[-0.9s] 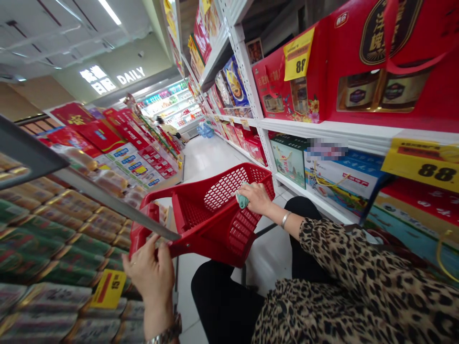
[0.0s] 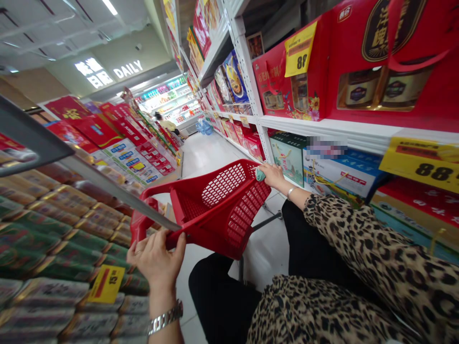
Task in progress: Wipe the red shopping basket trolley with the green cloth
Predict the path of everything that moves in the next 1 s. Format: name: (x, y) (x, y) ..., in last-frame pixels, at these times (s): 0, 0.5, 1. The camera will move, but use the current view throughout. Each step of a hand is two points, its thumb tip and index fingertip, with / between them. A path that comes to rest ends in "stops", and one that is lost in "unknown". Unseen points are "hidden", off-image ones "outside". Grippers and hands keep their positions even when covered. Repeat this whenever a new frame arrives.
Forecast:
green cloth: (221, 212) (206, 222) (235, 204)

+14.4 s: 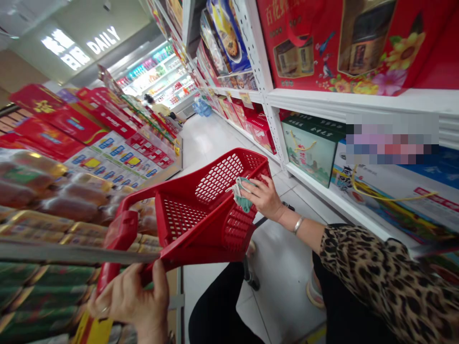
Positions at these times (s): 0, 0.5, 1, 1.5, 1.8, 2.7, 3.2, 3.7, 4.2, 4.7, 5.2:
red shopping basket trolley: (204, 212) (204, 212) (200, 219) (201, 237) (203, 251) (202, 251) (198, 255) stops
green cloth: (243, 195) (208, 233) (167, 269) (148, 274) (104, 262) (23, 261) hidden outside hidden hidden hidden
left hand: (155, 267)/(145, 267) (164, 260)/(156, 259) (129, 280)/(137, 263) (136, 271)/(155, 279) (145, 267)/(163, 274) (153, 260)/(169, 264) (147, 268)/(166, 270) (147, 267)/(166, 269) (150, 265)/(168, 265) (152, 266)/(169, 268) (150, 269)/(169, 269)
right hand: (247, 194)/(238, 193) (215, 232)/(203, 234) (178, 265)/(162, 269) (165, 260)/(139, 270) (129, 246)/(87, 255) (46, 245)/(6, 256) unknown

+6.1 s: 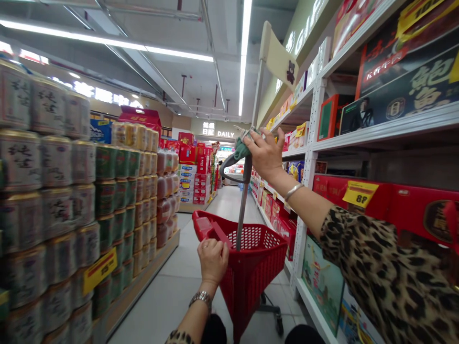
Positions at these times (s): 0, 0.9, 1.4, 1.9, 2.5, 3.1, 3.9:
red shopping basket trolley: (244, 256) (241, 254) (241, 247) (243, 249) (245, 253) (245, 259) (240, 259)
green cloth: (242, 146) (249, 129) (249, 93) (244, 118) (244, 146) (238, 177) (236, 232)
right hand: (249, 146)/(242, 140) (259, 129)/(250, 122) (260, 85)/(250, 88) (254, 118)/(243, 112) (254, 150)/(244, 142) (250, 181)/(239, 173) (240, 238)/(232, 232)

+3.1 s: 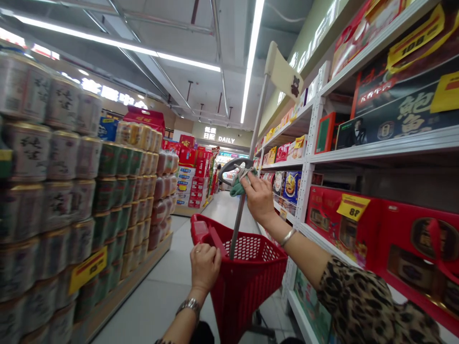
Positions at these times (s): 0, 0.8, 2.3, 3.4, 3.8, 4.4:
green cloth: (238, 183) (232, 238) (237, 237) (230, 247) (227, 264) (238, 263)
left hand: (216, 248)/(216, 259) (220, 248)/(220, 257) (225, 251)/(226, 260) (219, 249)/(221, 258) (217, 249)/(216, 261) (210, 246)/(206, 258)
right hand: (249, 187)/(239, 180) (235, 243)/(229, 237) (235, 246)/(229, 239) (237, 252)/(227, 245) (234, 268)/(224, 263) (242, 268)/(234, 264)

